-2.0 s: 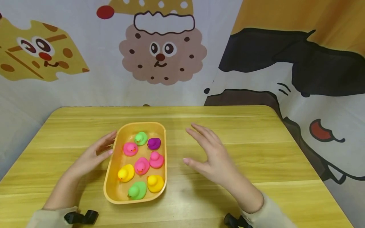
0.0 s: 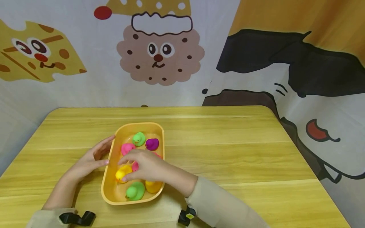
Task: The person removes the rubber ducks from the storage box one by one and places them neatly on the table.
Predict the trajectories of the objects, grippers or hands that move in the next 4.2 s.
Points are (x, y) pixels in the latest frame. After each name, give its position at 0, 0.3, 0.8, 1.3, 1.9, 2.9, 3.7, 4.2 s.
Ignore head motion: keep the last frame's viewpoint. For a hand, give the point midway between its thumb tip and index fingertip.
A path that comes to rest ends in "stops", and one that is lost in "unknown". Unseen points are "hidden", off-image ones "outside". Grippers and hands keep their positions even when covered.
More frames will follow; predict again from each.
yellow rubber duck: (124, 173) (124, 173) (123, 174) (123, 175) (123, 174) (131, 166) (150, 153) (165, 143)
right hand: (120, 173) (119, 174) (119, 176) (118, 177) (118, 176) (128, 168) (150, 153) (166, 143)

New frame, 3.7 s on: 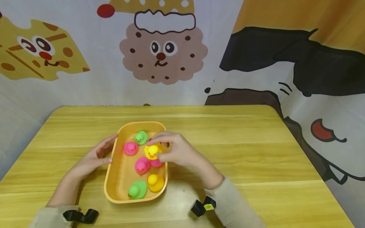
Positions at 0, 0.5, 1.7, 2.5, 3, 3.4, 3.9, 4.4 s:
yellow rubber duck: (152, 151) (167, 141) (182, 137) (182, 142) stops
right hand: (152, 152) (168, 142) (184, 137) (183, 142) (184, 142) (182, 140) (173, 140) (154, 157)

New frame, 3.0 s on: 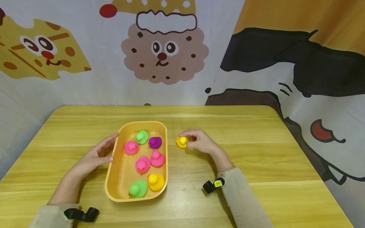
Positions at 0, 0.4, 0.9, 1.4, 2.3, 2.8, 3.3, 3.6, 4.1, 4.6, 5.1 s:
right hand: (184, 141) (183, 140) (174, 139) (155, 156) (133, 185) (130, 189) (132, 193) (133, 196) (134, 194) (133, 191) (134, 188)

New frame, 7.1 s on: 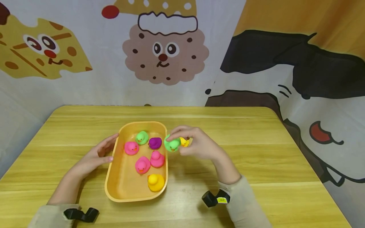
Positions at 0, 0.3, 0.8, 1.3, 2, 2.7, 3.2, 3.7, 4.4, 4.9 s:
green rubber duck: (172, 144) (179, 141) (189, 137) (193, 137) (196, 140) stops
right hand: (175, 146) (180, 143) (191, 138) (196, 137) (198, 140) (197, 142) (197, 142) (196, 138) (184, 138) (170, 148)

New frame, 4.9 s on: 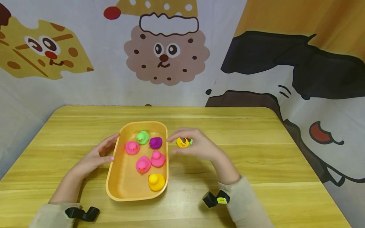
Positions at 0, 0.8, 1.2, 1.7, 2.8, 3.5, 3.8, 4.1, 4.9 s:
pink rubber duck: (143, 165) (143, 165) (143, 165) (143, 165) (143, 166) (148, 159) (157, 153) (167, 151) (189, 142)
right hand: (170, 147) (149, 165) (142, 168) (141, 169) (141, 169) (149, 163) (159, 159) (168, 155) (192, 146)

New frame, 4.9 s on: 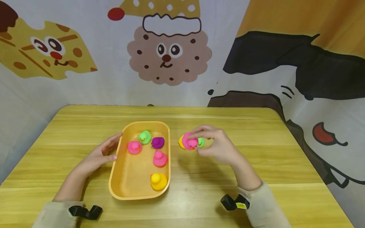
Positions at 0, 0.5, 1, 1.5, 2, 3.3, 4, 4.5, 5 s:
pink rubber duck: (190, 141) (203, 137) (209, 137) (212, 139) stops
right hand: (193, 145) (205, 140) (212, 139) (213, 141) (214, 142) (213, 137) (196, 143) (179, 157) (165, 170)

